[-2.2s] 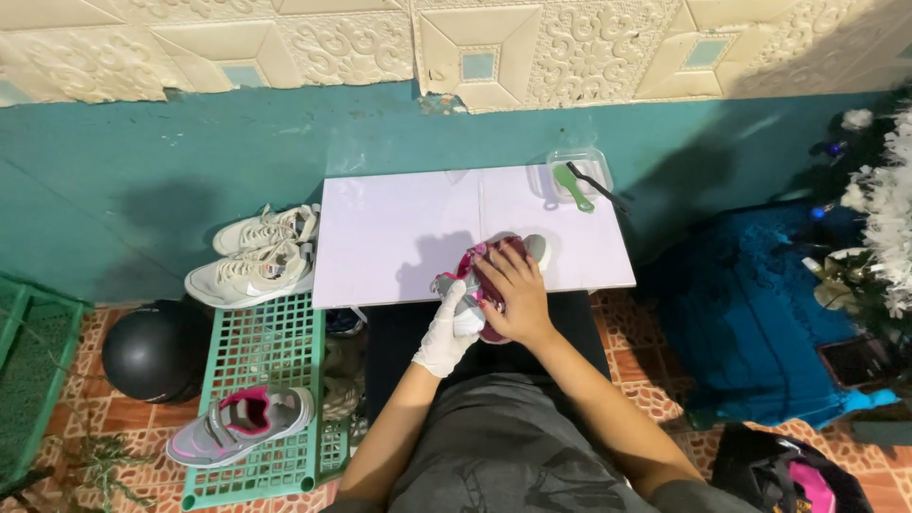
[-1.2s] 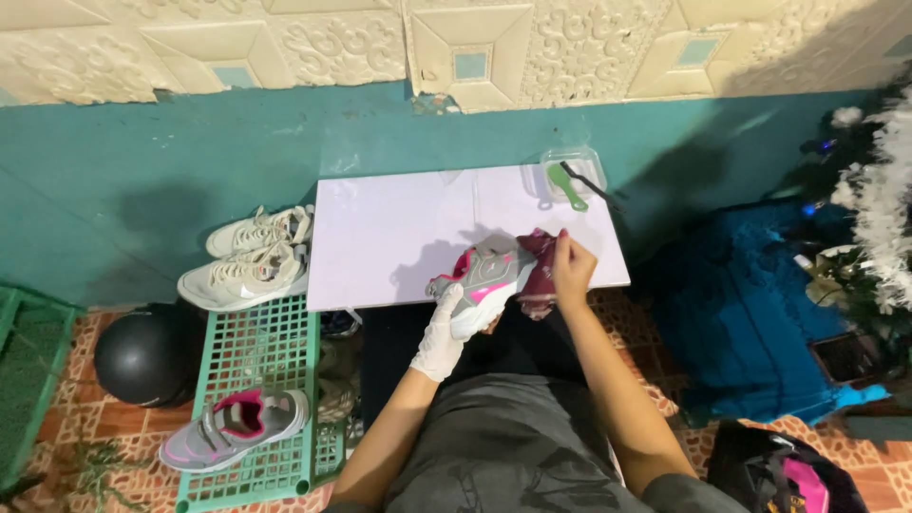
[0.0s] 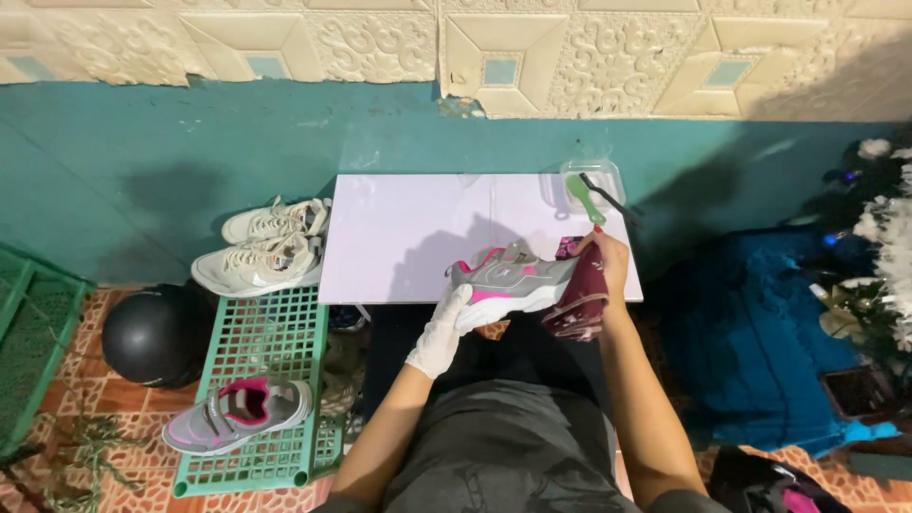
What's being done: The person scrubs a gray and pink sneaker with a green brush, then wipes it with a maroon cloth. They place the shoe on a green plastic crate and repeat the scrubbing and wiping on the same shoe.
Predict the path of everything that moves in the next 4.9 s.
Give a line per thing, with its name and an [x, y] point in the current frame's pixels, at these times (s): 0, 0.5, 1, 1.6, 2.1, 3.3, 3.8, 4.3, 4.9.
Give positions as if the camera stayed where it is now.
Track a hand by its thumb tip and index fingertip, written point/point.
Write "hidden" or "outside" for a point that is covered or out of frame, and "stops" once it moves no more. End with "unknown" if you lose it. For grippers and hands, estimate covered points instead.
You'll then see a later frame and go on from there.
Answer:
gray and pink sneaker: [513, 285] [520, 273] [495, 271] [490, 276] [495, 280] [492, 290] [486, 296] [491, 302] [473, 286]
maroon floral cloth: [579, 292] [579, 286] [503, 326] [494, 319] [544, 277] [546, 294] [564, 294] [527, 326] [566, 274]
left hand: [483, 268]/[472, 260] [466, 273]/[470, 271] [501, 320]/[475, 269] [481, 304]/[466, 287] [496, 308]/[480, 299] [430, 309]/[414, 278] [470, 304]/[436, 272] [510, 326]/[494, 286] [449, 284]/[421, 255]
right hand: [594, 231]/[575, 254] [614, 216]/[590, 239] [511, 274]/[491, 296] [499, 292]/[476, 286] [576, 225]/[554, 234] [565, 247]/[547, 259] [613, 232]/[579, 249] [507, 268]/[509, 278] [570, 228]/[550, 247]

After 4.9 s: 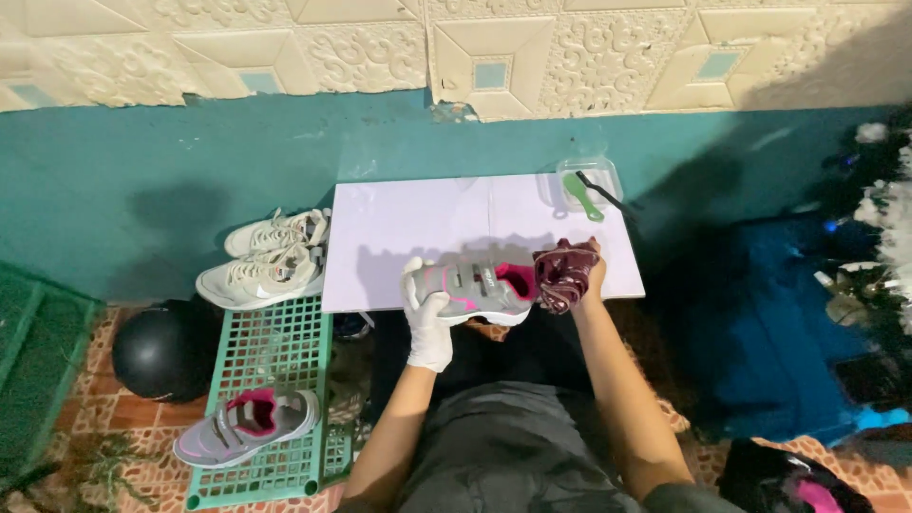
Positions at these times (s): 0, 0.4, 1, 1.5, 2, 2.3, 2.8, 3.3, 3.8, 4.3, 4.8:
gray and pink sneaker: [470, 291] [472, 287] [478, 282] [452, 291] [480, 263] [476, 267] [492, 276] [503, 316] [498, 323] [487, 287] [478, 292]
maroon floral cloth: [563, 275] [545, 309] [560, 316] [529, 358] [535, 319] [534, 321] [518, 339] [566, 290] [525, 312] [537, 270] [496, 300]
left hand: [446, 290]/[417, 263] [429, 269]/[422, 259] [431, 271]/[403, 240] [429, 267]/[468, 247] [485, 293]/[470, 278] [483, 294]/[466, 281] [512, 294]/[480, 272] [485, 292]/[495, 280] [539, 356]/[514, 300] [525, 341]/[507, 276] [510, 338]/[495, 270]
right hand: [564, 228]/[546, 248] [544, 255]/[530, 271] [533, 255]/[523, 279] [502, 310]/[509, 280] [527, 274]/[533, 263] [521, 292]/[533, 280] [531, 297]/[537, 265] [602, 267]/[590, 209] [511, 278]/[503, 257] [588, 201]/[557, 214] [471, 249]/[480, 266]

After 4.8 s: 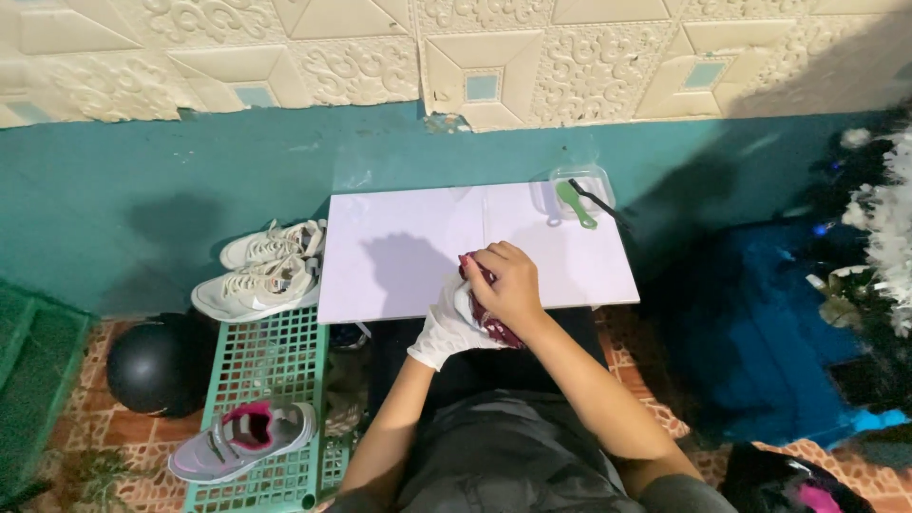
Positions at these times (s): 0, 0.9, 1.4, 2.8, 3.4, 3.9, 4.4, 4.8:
gray and pink sneaker: [473, 302] [450, 292] [453, 291] [451, 285] [439, 290] [449, 287] [466, 292] [464, 299]
maroon floral cloth: [492, 311] [468, 294] [517, 286] [498, 272] [495, 268] [498, 272] [523, 251] [493, 281]
left hand: [506, 348]/[490, 280] [446, 287]/[446, 284] [435, 291]/[439, 298] [430, 284]/[436, 291] [391, 291]/[405, 306] [423, 282]/[419, 303] [481, 277]/[448, 254] [474, 293]/[451, 267]
right hand: [466, 260]/[475, 277] [444, 329]/[448, 288] [509, 291]/[512, 254] [506, 252]/[500, 245] [496, 274]/[483, 253] [510, 252]/[497, 251] [551, 214]/[531, 216] [495, 264]/[487, 258]

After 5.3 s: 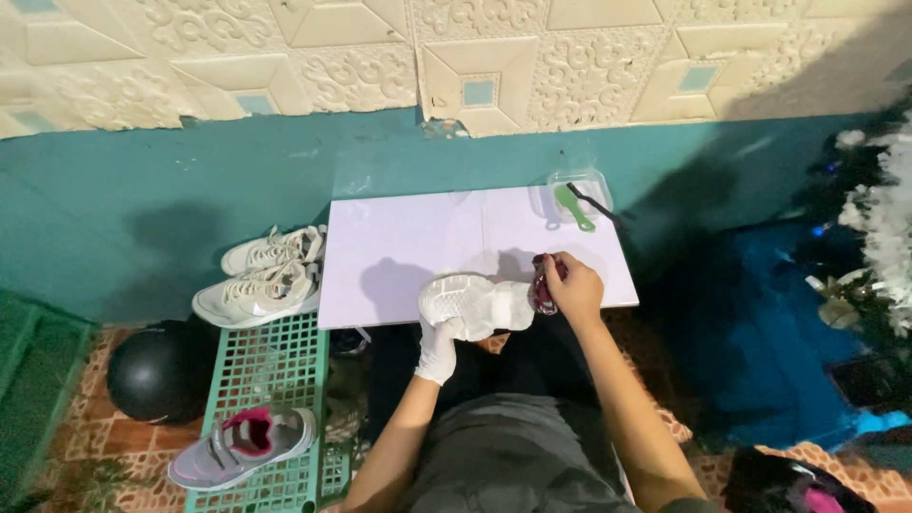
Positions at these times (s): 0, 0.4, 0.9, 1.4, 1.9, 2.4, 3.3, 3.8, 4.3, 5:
gray and pink sneaker: [475, 305] [466, 307] [462, 312] [492, 313] [472, 352] [492, 336] [497, 365] [442, 335] [235, 349] [255, 370]
maroon floral cloth: [546, 284] [518, 295] [541, 305] [528, 358] [516, 405] [514, 379] [510, 302] [551, 298] [579, 321] [581, 334]
left hand: [470, 304]/[444, 281] [428, 297]/[432, 281] [472, 329]/[416, 286] [489, 355]/[463, 313] [485, 355]/[485, 301] [500, 318]/[501, 301] [475, 353]/[476, 317] [387, 320]/[365, 290] [188, 357]/[213, 330] [222, 365]/[221, 374]
right hand: [544, 260]/[549, 263] [518, 272]/[520, 286] [533, 268]/[520, 277] [513, 299]/[513, 305] [491, 345]/[482, 361] [506, 322]/[496, 340] [512, 285]/[506, 294] [567, 254]/[560, 264] [590, 280]/[589, 278] [590, 290]/[588, 296]

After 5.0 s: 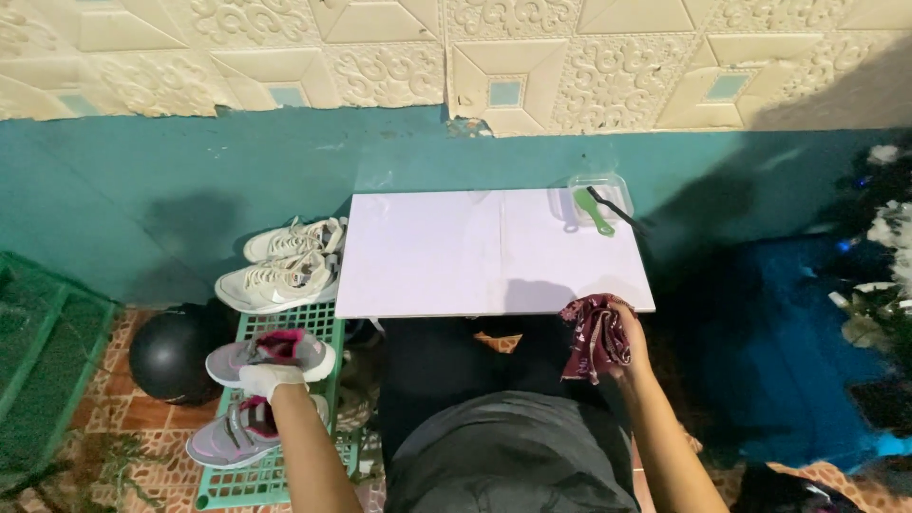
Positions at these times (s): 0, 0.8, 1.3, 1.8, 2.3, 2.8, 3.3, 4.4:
maroon floral cloth: [594, 338] [595, 269] [452, 252] [458, 294] [555, 243] [442, 278] [482, 281] [513, 289]
left hand: [240, 350]/[238, 359] [354, 283]/[341, 269] [363, 283]/[343, 266] [369, 285]/[342, 270] [367, 288]/[332, 272] [369, 286]/[335, 270] [368, 286]/[332, 270] [448, 290]/[439, 281]
right hand: [606, 294]/[604, 300] [545, 277]/[573, 255] [421, 284]/[422, 251] [461, 331]/[437, 309] [535, 263]/[535, 248] [442, 307]/[430, 293] [542, 267]/[537, 256] [520, 275]/[524, 264]

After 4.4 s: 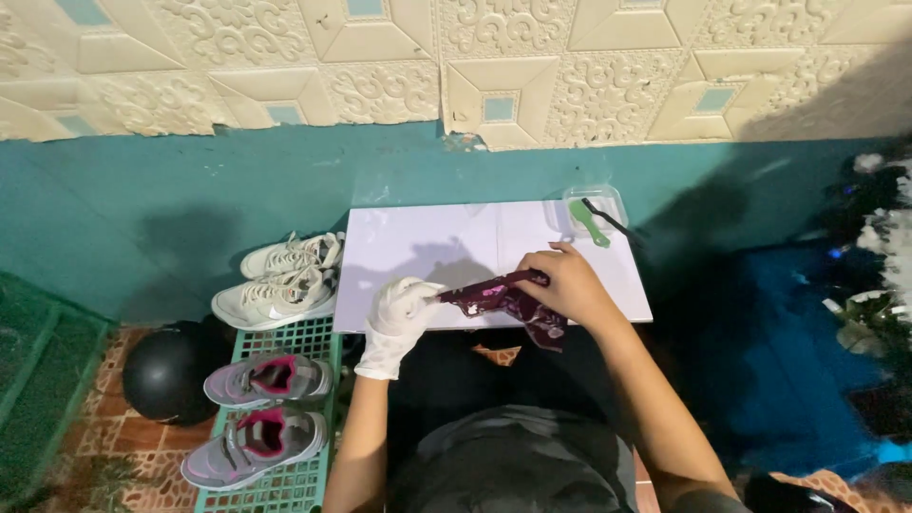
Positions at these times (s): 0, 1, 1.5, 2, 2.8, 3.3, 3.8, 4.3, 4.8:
maroon floral cloth: [510, 302] [504, 299] [506, 274] [503, 279] [399, 228] stops
gray and pink sneaker: [254, 447] [254, 447] [254, 447] [254, 447] [254, 447] [241, 446] [200, 449] [437, 271] [488, 288]
left hand: [446, 304]/[437, 295] [467, 259]/[468, 250] [460, 280]/[467, 269] [472, 268]/[463, 261] [353, 263]/[320, 241] [322, 414]/[274, 411] [281, 405]/[265, 404] [457, 334]/[448, 314] [489, 346]/[495, 318]
right hand: [517, 288]/[521, 277] [530, 274]/[528, 261] [524, 299]/[531, 292] [528, 288]/[539, 270] [538, 296]/[528, 289] [570, 317]/[563, 316] [592, 325]/[583, 319] [569, 336]/[559, 331] [562, 335]/[552, 328]

